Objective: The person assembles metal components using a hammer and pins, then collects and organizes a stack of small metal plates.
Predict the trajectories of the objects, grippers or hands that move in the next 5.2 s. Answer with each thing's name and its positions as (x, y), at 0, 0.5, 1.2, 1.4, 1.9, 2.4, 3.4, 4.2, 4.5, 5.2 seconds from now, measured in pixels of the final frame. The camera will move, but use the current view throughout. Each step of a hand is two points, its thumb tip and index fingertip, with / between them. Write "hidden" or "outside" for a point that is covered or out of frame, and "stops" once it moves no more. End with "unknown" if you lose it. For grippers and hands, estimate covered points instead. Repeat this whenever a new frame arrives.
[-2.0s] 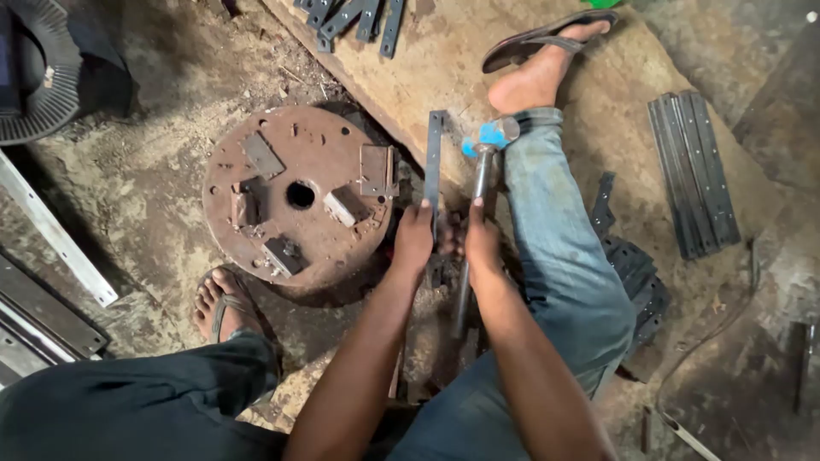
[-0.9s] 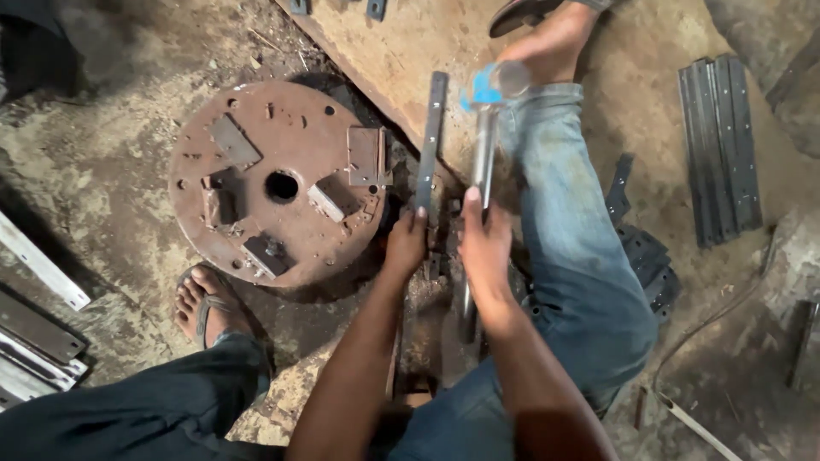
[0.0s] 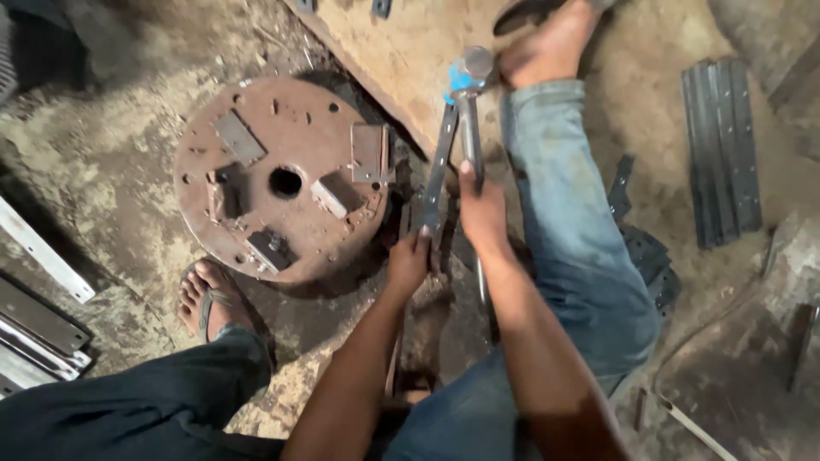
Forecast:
blue-headed hammer with steel handle: (470, 147) (469, 165) (492, 177) (497, 176) (487, 184) stops
gray metal strip with holes: (438, 169) (433, 175) (422, 175) (423, 180) (427, 192) (484, 210) (469, 232) (451, 234) (453, 228) (457, 226)
long rusty straight bar: (400, 336) (400, 336) (400, 336) (400, 336) (400, 336) (394, 303) (438, 260) (445, 260) (446, 260) (452, 257)
left hand: (427, 227)/(432, 243) (420, 228)/(429, 246) (410, 234)/(420, 247) (410, 239)/(413, 243) (419, 244)/(419, 249) (402, 294)/(379, 277) (424, 213)/(421, 186) (429, 219)/(426, 190) (430, 221)/(430, 193) (434, 228)/(431, 199)
right hand: (464, 163)/(468, 174) (461, 175)/(463, 203) (474, 190)/(485, 200) (475, 188)/(498, 187) (452, 188)/(467, 180) (488, 216)/(486, 208) (472, 226)/(468, 215) (454, 230)/(450, 218) (456, 226)/(452, 214) (460, 227)/(455, 212)

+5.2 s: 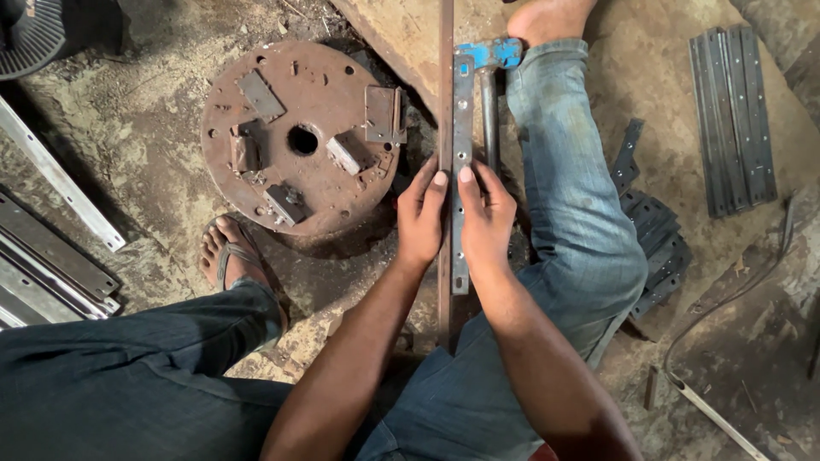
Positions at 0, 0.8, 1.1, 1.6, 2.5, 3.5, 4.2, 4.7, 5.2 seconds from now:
gray metal strip with holes: (463, 174) (461, 169) (460, 172) (454, 182) (446, 181) (462, 183) (452, 191) stops
long rusty straight bar: (446, 166) (441, 164) (434, 168) (422, 168) (422, 166) (421, 167) (428, 170) stops
left hand: (440, 177)/(440, 154) (436, 177)/(438, 153) (431, 175)/(431, 151) (422, 170)/(423, 146) (423, 171)/(424, 145) (418, 169)/(420, 145) (426, 173)/(429, 147) stops
right hand: (464, 173)/(461, 162) (464, 173)/(458, 161) (466, 170)/(459, 162) (456, 175)/(460, 148) (446, 181)/(451, 156) (463, 175)/(464, 152) stops

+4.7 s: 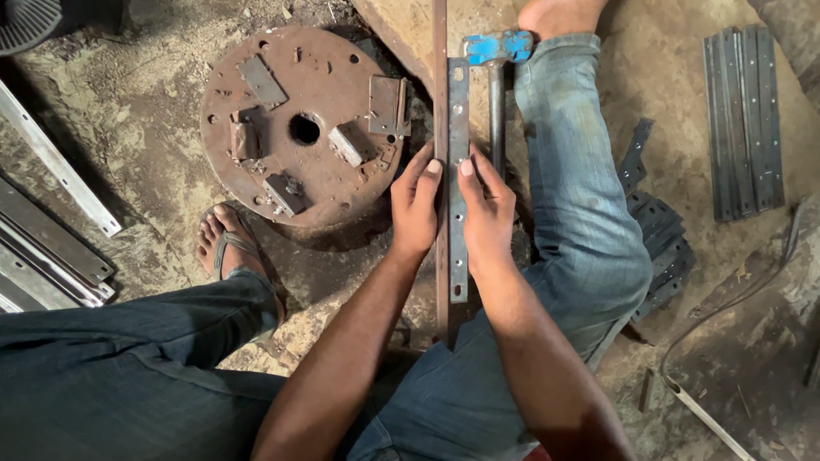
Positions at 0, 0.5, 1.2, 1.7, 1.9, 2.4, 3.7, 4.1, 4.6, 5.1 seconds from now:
blue-headed hammer with steel handle: (496, 119) (496, 119) (496, 119) (496, 119) (496, 119) (496, 119) (361, 147) (242, 245) (249, 253) (247, 259)
gray metal strip with holes: (459, 181) (460, 181) (457, 183) (424, 171) (389, 189) (297, 205) (291, 168) (280, 183) (298, 157) (305, 151)
long rusty straight bar: (441, 159) (439, 161) (437, 160) (397, 276) (315, 277) stops
left hand: (434, 164)/(438, 138) (436, 166)/(437, 141) (433, 171)/(433, 148) (421, 248)/(410, 233) (368, 246)/(368, 235) (226, 261)/(203, 240) (238, 226)/(241, 226) (236, 227)/(239, 223) (244, 236)/(238, 237) (247, 234)/(248, 230)
right hand: (465, 168)/(465, 146) (467, 169)/(467, 147) (464, 168)/(461, 149) (426, 171)/(426, 170) (387, 187)/(388, 181) (305, 204)/(298, 198) (396, 150)/(406, 155) (327, 228)/(353, 220) (336, 233)/(364, 223) (334, 237)/(360, 232)

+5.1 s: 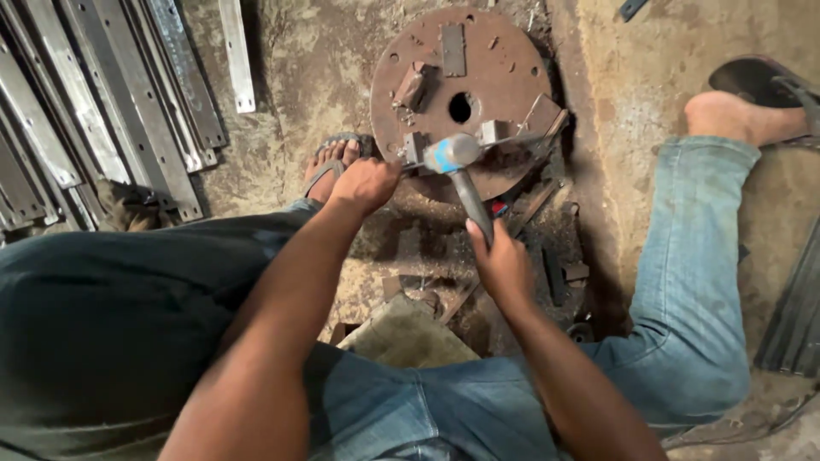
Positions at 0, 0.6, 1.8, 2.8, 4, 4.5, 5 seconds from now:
blue-headed hammer with steel handle: (470, 199) (473, 199) (471, 210) (462, 200) (489, 193) (493, 200) (485, 200)
gray metal strip with holes: (482, 149) (465, 156) (452, 170) (454, 155) (445, 158) (444, 160) (463, 146)
left hand: (389, 175)/(389, 173) (389, 176)/(387, 178) (375, 183)/(379, 170) (384, 175)/(384, 172) (369, 179)/(365, 178) (371, 175)/(368, 171) (388, 166)/(391, 161)

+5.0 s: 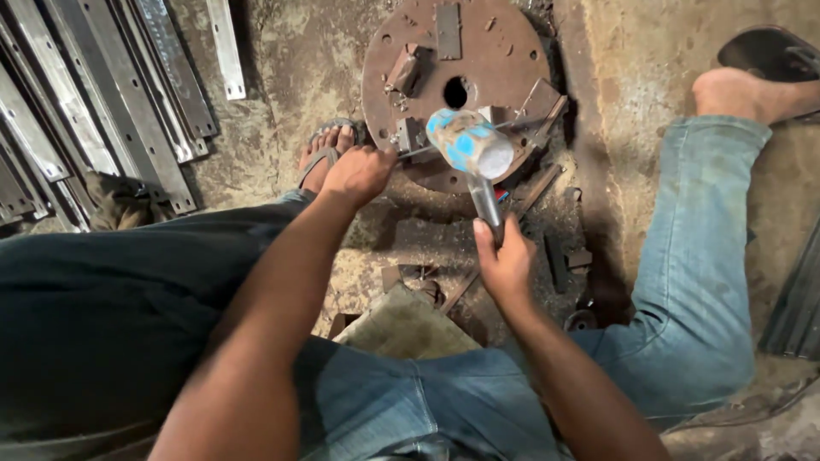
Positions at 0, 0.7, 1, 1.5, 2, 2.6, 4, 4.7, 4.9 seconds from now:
blue-headed hammer with steel handle: (483, 195) (476, 189) (472, 195) (459, 197) (620, 187) (658, 197) (676, 209) stops
gray metal strip with holes: (459, 140) (466, 158) (478, 153) (450, 160) (471, 164) (536, 179) (693, 257) (656, 249) (636, 248)
long rusty straight bar: (500, 241) (500, 241) (500, 241) (500, 241) (500, 241) (500, 241) (477, 269) (586, 222) (614, 220)
left hand: (383, 164)/(385, 159) (397, 166)/(396, 166) (394, 174)/(394, 173) (373, 177)/(371, 172) (410, 199)/(404, 190) (481, 231)/(476, 225) (487, 257)/(480, 252) (588, 219)/(594, 197) (616, 210)/(624, 189)
right hand: (474, 223)/(493, 234) (475, 214)/(489, 227) (475, 223)/(491, 234) (462, 224)/(484, 230) (600, 207)/(617, 218) (622, 213)/(658, 190) (700, 259)/(689, 246) (659, 248)/(660, 236) (646, 244)/(646, 232)

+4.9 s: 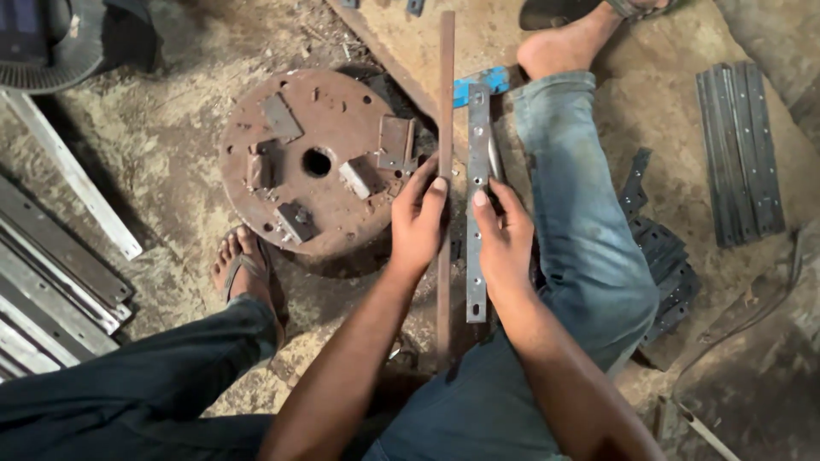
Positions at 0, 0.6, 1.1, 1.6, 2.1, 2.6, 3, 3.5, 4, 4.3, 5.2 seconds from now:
gray metal strip with holes: (477, 202) (459, 209) (462, 207) (460, 211) (460, 211) (458, 211) (458, 213) (463, 208) (476, 204) (482, 199) (461, 211)
right hand: (478, 197)/(478, 182) (459, 204)/(457, 187) (461, 199)/(459, 183) (460, 206)/(459, 190) (460, 205)/(458, 187) (459, 205)/(457, 187) (458, 206)/(456, 188) (462, 211)/(459, 190) (487, 202)/(474, 187) (483, 198)/(478, 174) (462, 207)/(465, 186)

